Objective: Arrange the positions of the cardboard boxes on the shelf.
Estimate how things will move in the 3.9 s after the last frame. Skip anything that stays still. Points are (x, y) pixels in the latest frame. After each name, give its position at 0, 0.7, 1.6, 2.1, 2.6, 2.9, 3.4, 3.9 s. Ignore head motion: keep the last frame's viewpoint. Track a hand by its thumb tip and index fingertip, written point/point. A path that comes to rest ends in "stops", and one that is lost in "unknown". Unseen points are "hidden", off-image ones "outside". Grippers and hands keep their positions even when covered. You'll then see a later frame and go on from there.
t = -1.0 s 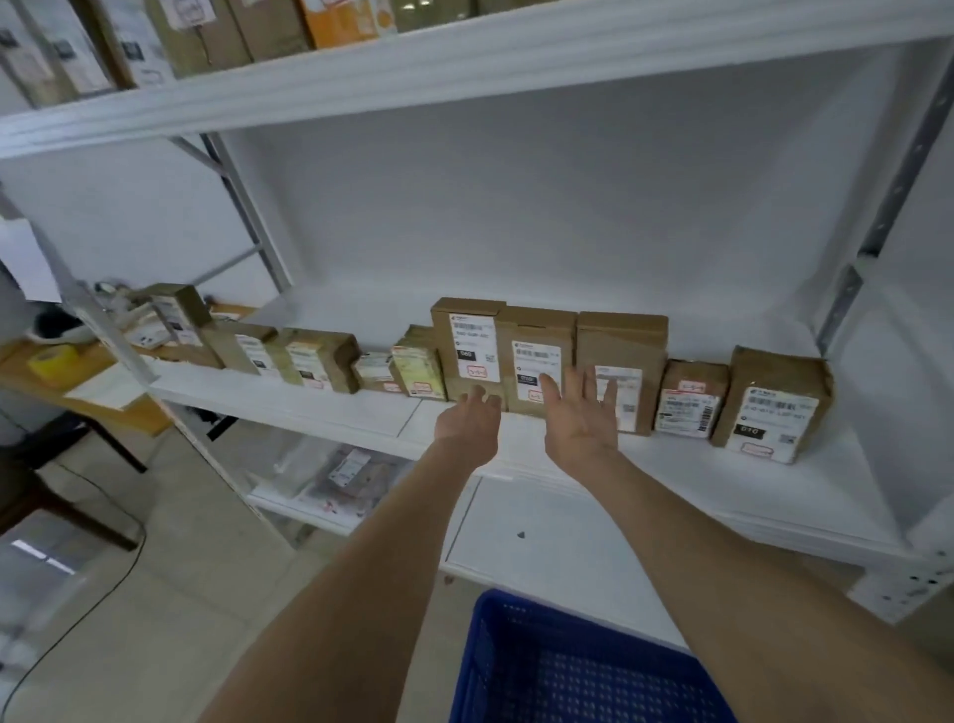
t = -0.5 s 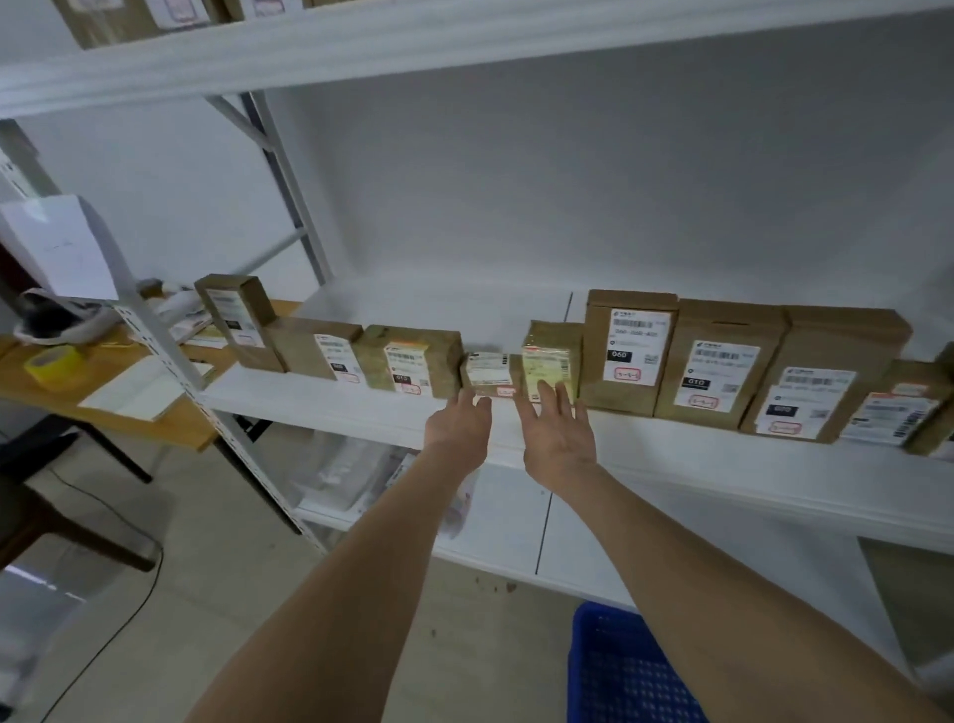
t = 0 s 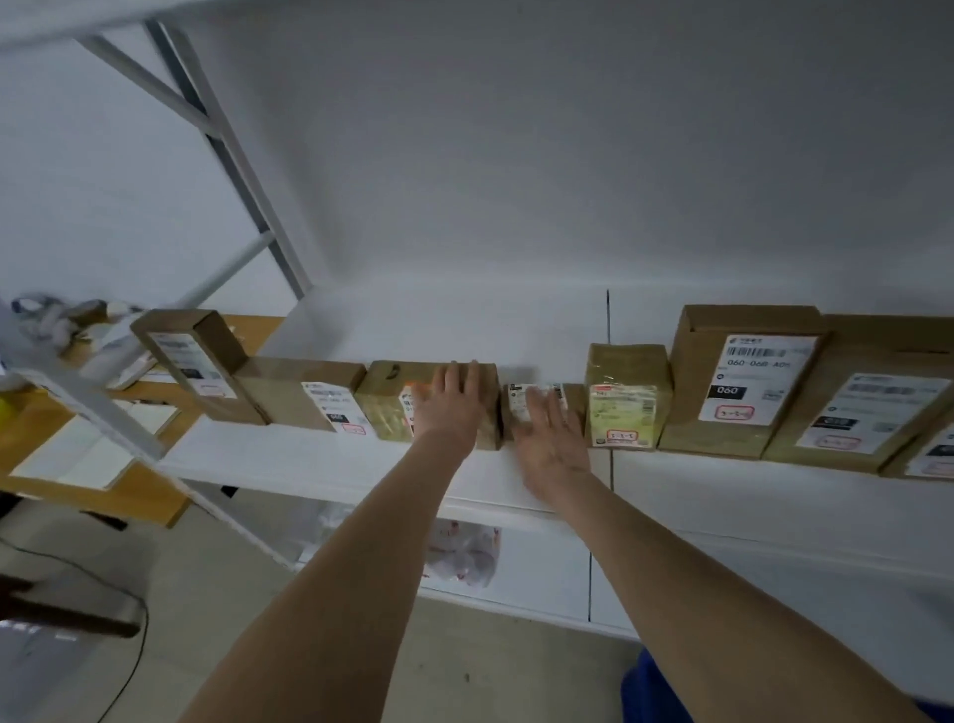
upright brown cardboard box with white label: (201, 367) (201, 367) (213, 357) (218, 345) stops
long low cardboard box with white label: (304, 395) (304, 395) (313, 371) (311, 367) (304, 367) (321, 368) stops
taped cardboard box with orange-edged label: (429, 402) (442, 383) (437, 381) (437, 381) (437, 381) (435, 379) (425, 372) (421, 375)
small flat cardboard box with white label: (543, 410) (559, 396) (559, 396) (559, 396) (559, 396) (559, 396) (559, 396) (545, 393)
left hand: (454, 430)/(468, 356) (414, 382)/(430, 321) (194, 327)/(223, 294) (209, 329)/(226, 285) (274, 331)/(293, 291) (344, 382)/(360, 337) (373, 376)/(387, 331) (463, 406)/(479, 365)
right hand: (536, 445)/(511, 403) (482, 376)/(481, 344) (311, 380)/(306, 329) (313, 376)/(308, 333) (331, 378)/(331, 320) (415, 398)/(429, 342) (418, 404)/(430, 337) (511, 429)/(510, 366)

